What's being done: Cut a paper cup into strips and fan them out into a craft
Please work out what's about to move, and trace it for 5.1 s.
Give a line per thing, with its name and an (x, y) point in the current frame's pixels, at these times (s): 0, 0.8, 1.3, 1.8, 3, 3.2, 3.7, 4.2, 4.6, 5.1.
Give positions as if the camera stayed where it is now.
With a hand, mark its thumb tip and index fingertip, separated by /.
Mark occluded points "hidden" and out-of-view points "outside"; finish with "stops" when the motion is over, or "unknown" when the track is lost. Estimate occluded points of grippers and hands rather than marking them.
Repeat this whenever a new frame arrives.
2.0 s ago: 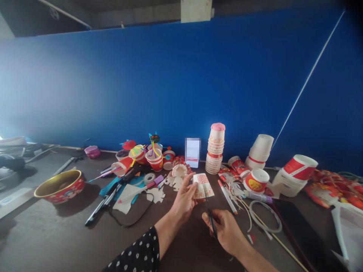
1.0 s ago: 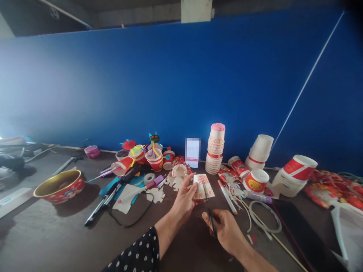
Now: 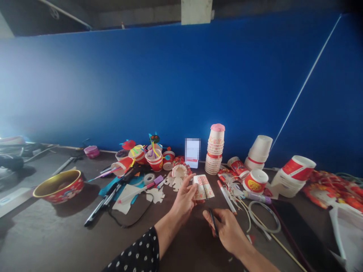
white paper cup with red print: (203, 187) (197, 182) (200, 184) (200, 184) (199, 184) (202, 186) stops
left hand: (199, 183)/(194, 172) (191, 178)/(188, 169) (195, 180)/(189, 170) (196, 180)/(190, 170) (196, 181)/(190, 170) (198, 183)/(193, 172) stops
right hand: (203, 212)/(212, 229) (199, 220)/(212, 233) (200, 218)/(212, 231) (201, 217)/(211, 231) (201, 215)/(211, 232) stops

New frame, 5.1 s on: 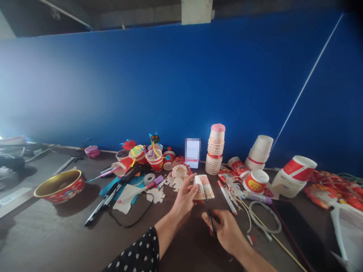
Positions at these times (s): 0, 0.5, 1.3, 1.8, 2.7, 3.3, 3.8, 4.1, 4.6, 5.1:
white paper cup with red print: (204, 187) (204, 187) (203, 187) (203, 188) (200, 184) (196, 180) (199, 183) stops
left hand: (200, 184)/(195, 173) (200, 184)/(195, 174) (199, 184)/(194, 173) (200, 184)/(195, 173) (196, 180)/(190, 171) (192, 177)/(186, 170) (196, 180)/(190, 172) stops

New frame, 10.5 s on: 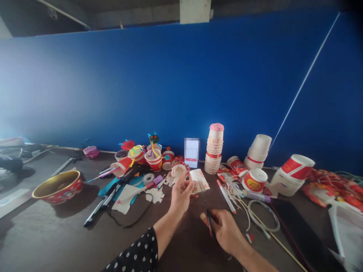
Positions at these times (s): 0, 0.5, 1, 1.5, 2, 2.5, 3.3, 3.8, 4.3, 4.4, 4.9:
white paper cup with red print: (199, 181) (200, 183) (203, 186) (203, 186) (203, 185) (203, 185) (203, 186) (203, 185) (204, 185) (205, 185) (201, 181)
left hand: (197, 180)/(189, 170) (198, 182)/(191, 171) (202, 185)/(194, 174) (202, 184)/(194, 173) (201, 184)/(194, 173) (201, 185)/(194, 173) (202, 185)/(194, 174) (201, 184)/(194, 174) (200, 182)/(196, 180) (201, 183)/(196, 180) (196, 179)/(191, 178)

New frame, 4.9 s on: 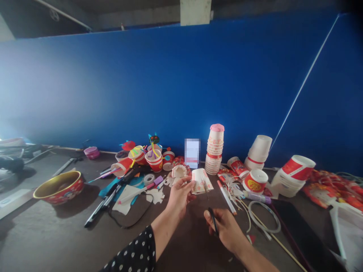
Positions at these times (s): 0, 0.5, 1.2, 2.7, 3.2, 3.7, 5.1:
left hand: (196, 180)/(192, 178) (193, 177)/(189, 177) (198, 182)/(192, 180) (201, 186)/(195, 178) (202, 187)/(196, 179) (201, 186)/(196, 179) (196, 181)/(192, 176)

